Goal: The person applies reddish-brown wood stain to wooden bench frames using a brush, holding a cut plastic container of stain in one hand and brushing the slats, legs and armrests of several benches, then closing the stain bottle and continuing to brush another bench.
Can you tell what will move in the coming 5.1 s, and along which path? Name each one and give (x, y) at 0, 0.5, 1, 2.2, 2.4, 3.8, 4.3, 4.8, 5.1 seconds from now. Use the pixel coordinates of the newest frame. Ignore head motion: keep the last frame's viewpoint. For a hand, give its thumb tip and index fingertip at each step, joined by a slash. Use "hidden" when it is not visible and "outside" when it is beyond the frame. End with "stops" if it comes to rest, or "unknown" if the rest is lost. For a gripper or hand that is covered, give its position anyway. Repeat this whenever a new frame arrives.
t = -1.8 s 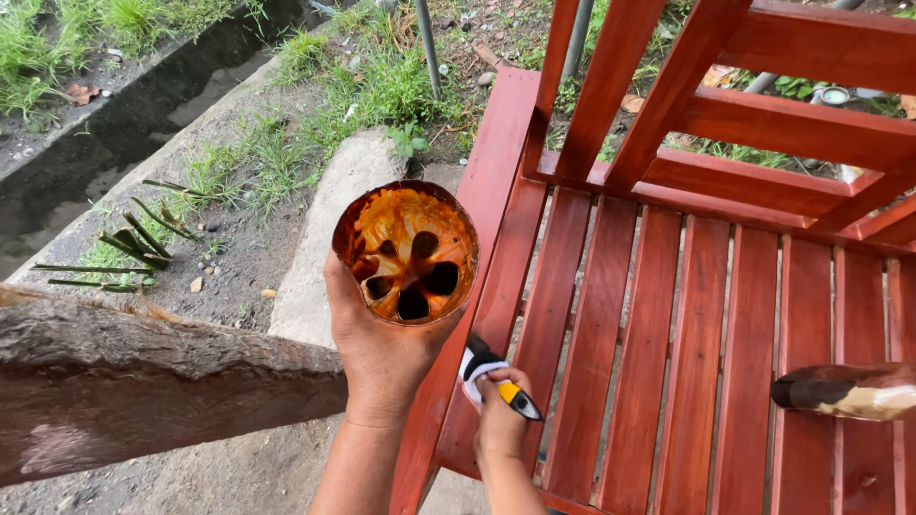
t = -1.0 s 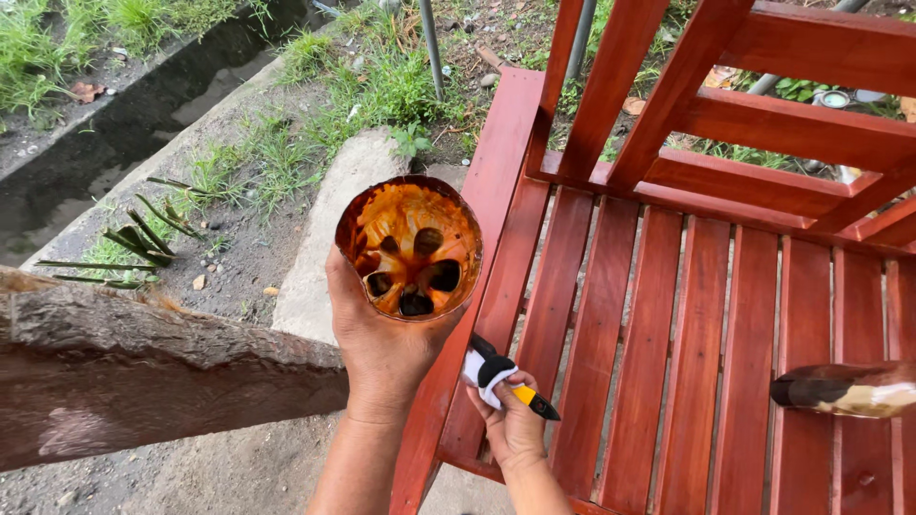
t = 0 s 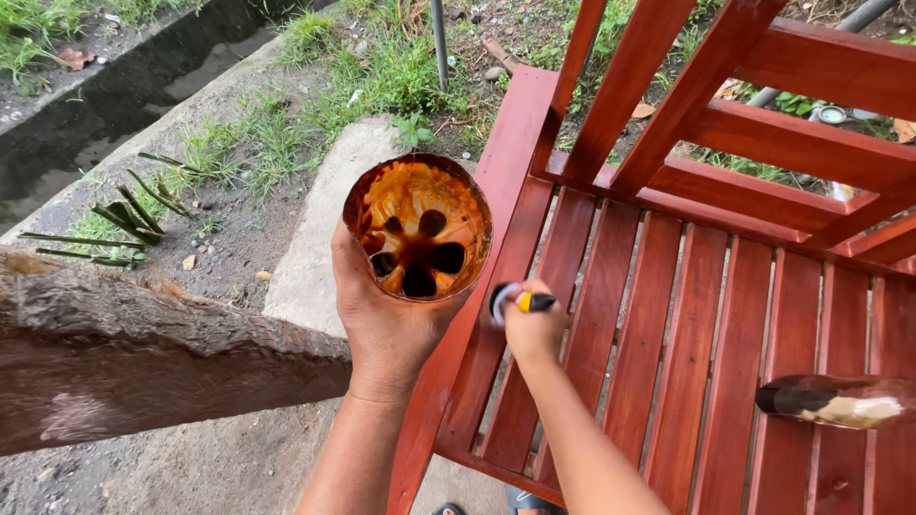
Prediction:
cut plastic stain container: (418, 229) (429, 215) (434, 204) (477, 179) (478, 178) (479, 179) (475, 218) (483, 246) (462, 255)
paintbrush with yellow and black handle: (515, 302) (467, 444) (525, 259) (542, 253) (534, 285) (529, 293) (488, 416) (497, 407) (509, 352)
left hand: (474, 268)/(375, 203) (483, 254)/(378, 186) (480, 241)/(378, 173) (510, 212)/(421, 145) (511, 216)/(418, 145) (513, 217)/(419, 148) (503, 263)/(411, 192) (513, 291)/(418, 216) (492, 295)/(394, 228)
right hand: (511, 304)/(515, 298) (466, 441)/(468, 432) (520, 255)/(526, 250) (529, 244)/(517, 224) (530, 276)/(512, 265) (531, 304)/(529, 299) (498, 431)/(489, 427) (501, 419)/(497, 410) (501, 361)/(502, 354)

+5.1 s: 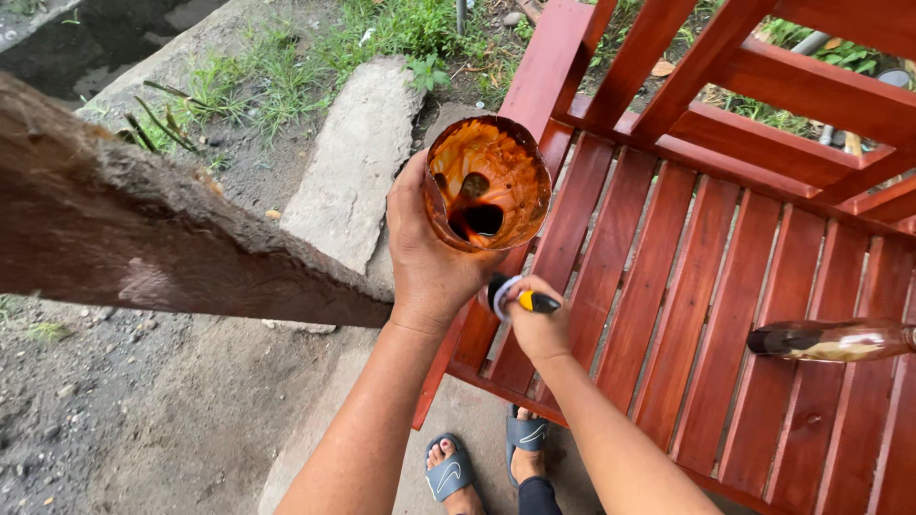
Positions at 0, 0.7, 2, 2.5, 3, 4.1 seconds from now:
cut plastic stain container: (487, 185) (486, 183) (479, 183) (483, 178) (507, 169) (517, 133)
paintbrush with yellow and black handle: (515, 296) (500, 364) (488, 331) (504, 291) (519, 277) (511, 284)
left hand: (512, 227)/(423, 153) (510, 231)/(425, 150) (503, 228)/(414, 148) (505, 222)/(421, 139) (532, 224)/(450, 132) (535, 179)/(467, 90)
right hand: (507, 304)/(509, 298) (503, 377)/(504, 369) (475, 332)/(484, 325) (497, 293)/(501, 284) (505, 272)/(512, 270) (494, 286)/(500, 281)

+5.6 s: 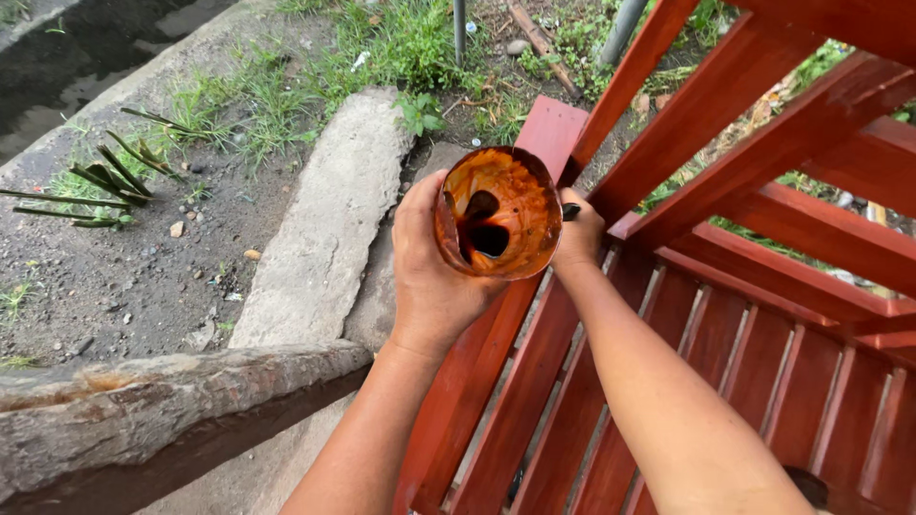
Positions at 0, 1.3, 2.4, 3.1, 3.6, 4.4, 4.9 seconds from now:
cut plastic stain container: (498, 215) (518, 280) (536, 288) (486, 233) (481, 221) (489, 237) (488, 274)
paintbrush with yellow and black handle: (564, 212) (452, 427) (556, 359) (677, 282) (571, 237) (523, 291) (473, 392)
left hand: (518, 254)/(439, 172) (524, 325)/(461, 235) (536, 336)/(499, 245) (496, 285)/(434, 194) (490, 271)/(427, 178) (500, 289)/(435, 197) (492, 335)/(429, 235)
right hand: (551, 199)/(559, 214) (446, 434)/(441, 415) (560, 367)/(546, 363) (684, 282)/(708, 279) (560, 231)/(570, 230) (507, 276)/(510, 268) (466, 392)/(469, 385)

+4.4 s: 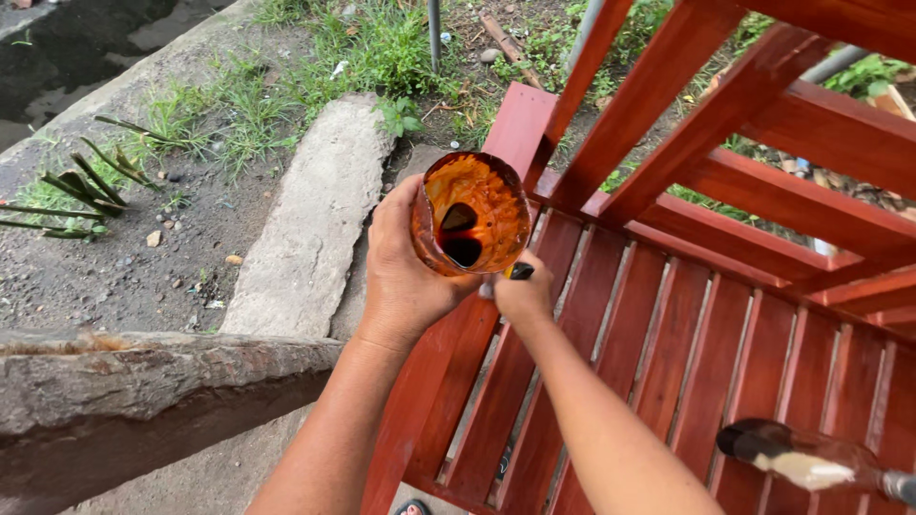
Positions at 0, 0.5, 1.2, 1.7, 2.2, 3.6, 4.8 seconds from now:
cut plastic stain container: (471, 215) (471, 249) (479, 254) (490, 217) (495, 192) (494, 188) (517, 193)
paintbrush with yellow and black handle: (505, 278) (461, 376) (448, 454) (513, 300) (554, 230) (501, 271) (526, 278)
left hand: (483, 265)/(419, 177) (477, 308)/(415, 211) (481, 311)/(425, 215) (496, 270)/(447, 178) (507, 240)/(447, 151) (504, 235)/(443, 146) (525, 243)/(472, 151)
right hand: (489, 264)/(492, 256) (454, 377)/(457, 370) (451, 467)/(447, 460) (516, 310)/(510, 301) (543, 229)/(536, 224) (513, 248)/(512, 230) (534, 278)/(523, 250)

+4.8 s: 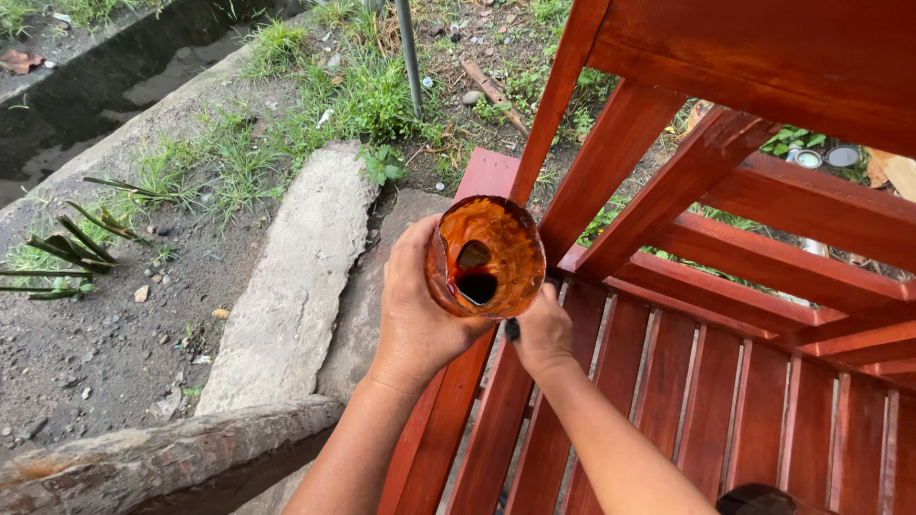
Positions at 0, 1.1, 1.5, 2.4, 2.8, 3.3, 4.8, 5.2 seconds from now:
cut plastic stain container: (487, 257) (472, 247) (462, 263) (507, 266) (509, 266) (534, 278) (529, 271) (532, 314)
paintbrush with yellow and black handle: (512, 325) (507, 326) (526, 303) (554, 319) (566, 323) (617, 336) (552, 363) (528, 440)
left hand: (499, 306)/(438, 218) (485, 294)/(419, 208) (482, 310)/(411, 224) (520, 315)/(458, 222) (520, 316)/(460, 225) (539, 327)/(487, 232) (534, 326)/(476, 230) (534, 375)/(479, 269)
right hand: (522, 324)/(508, 296) (512, 311)/(500, 303) (533, 315)/(518, 307) (564, 334)/(549, 330) (575, 340)/(563, 336) (623, 354)/(612, 347) (550, 382)/(548, 386) (528, 461)/(525, 466)

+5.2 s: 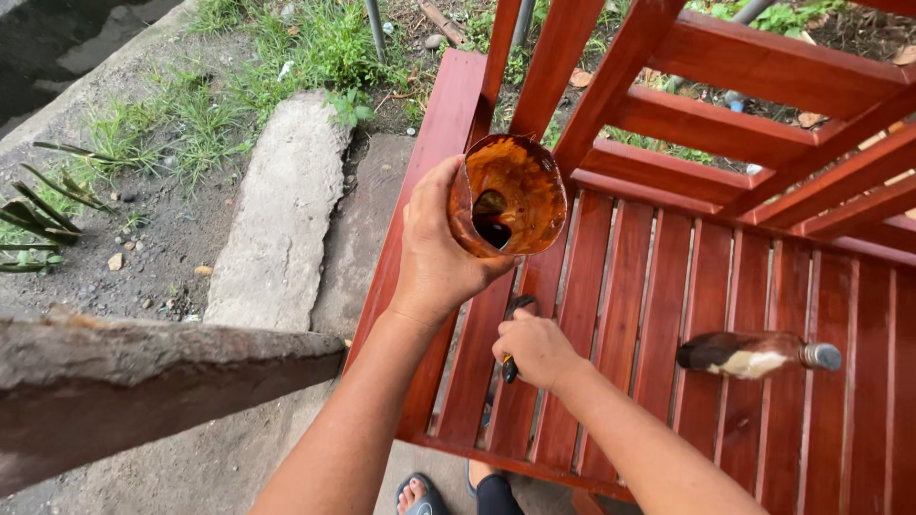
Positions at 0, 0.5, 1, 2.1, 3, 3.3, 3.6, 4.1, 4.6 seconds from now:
cut plastic stain container: (508, 197) (506, 228) (486, 212) (485, 147) (513, 168) (524, 188) (524, 187) (510, 173) (504, 157)
paintbrush with yellow and black handle: (514, 343) (492, 440) (486, 418) (507, 275) (479, 311) (457, 412) (447, 460) (502, 369) (566, 227)
left hand: (514, 257)/(457, 158) (513, 287)/(454, 188) (491, 266)/(435, 171) (493, 198)/(438, 111) (511, 222)/(469, 127) (520, 241)/(480, 144) (520, 247)/(479, 147) (508, 222)/(467, 128) (511, 209)/(463, 112)
right hand: (514, 361)/(512, 365) (484, 466)/(482, 470) (491, 431)/(488, 424) (510, 284)/(506, 275) (476, 316)/(478, 312) (454, 426)/(456, 422) (442, 475)/(446, 469) (509, 382)/(507, 375) (555, 231)/(551, 218)

